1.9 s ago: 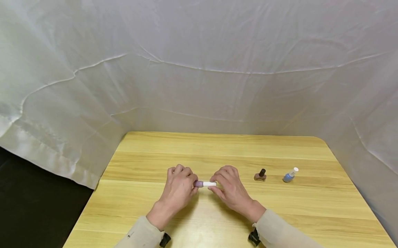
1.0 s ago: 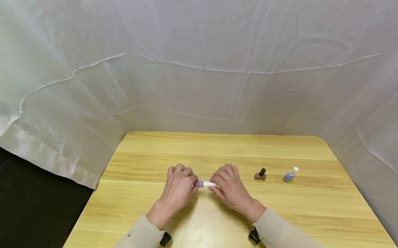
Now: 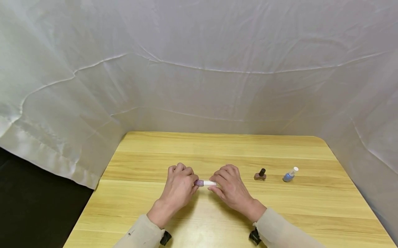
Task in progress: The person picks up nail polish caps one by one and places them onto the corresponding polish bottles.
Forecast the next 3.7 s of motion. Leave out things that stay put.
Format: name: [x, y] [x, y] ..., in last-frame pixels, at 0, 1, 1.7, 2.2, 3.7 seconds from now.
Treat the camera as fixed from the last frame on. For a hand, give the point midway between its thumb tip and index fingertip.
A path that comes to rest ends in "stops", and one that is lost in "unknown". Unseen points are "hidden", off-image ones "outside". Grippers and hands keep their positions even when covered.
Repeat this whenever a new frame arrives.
purple nail polish bottle: [200, 183] [199, 183] [200, 183] [200, 183] [209, 173]
white nail polish brush cap: [210, 183] [209, 183] [210, 183] [210, 181] [212, 168]
left hand: [199, 184] [199, 184] [200, 184] [201, 183] [210, 174]
right hand: [211, 185] [210, 184] [210, 185] [211, 183] [214, 168]

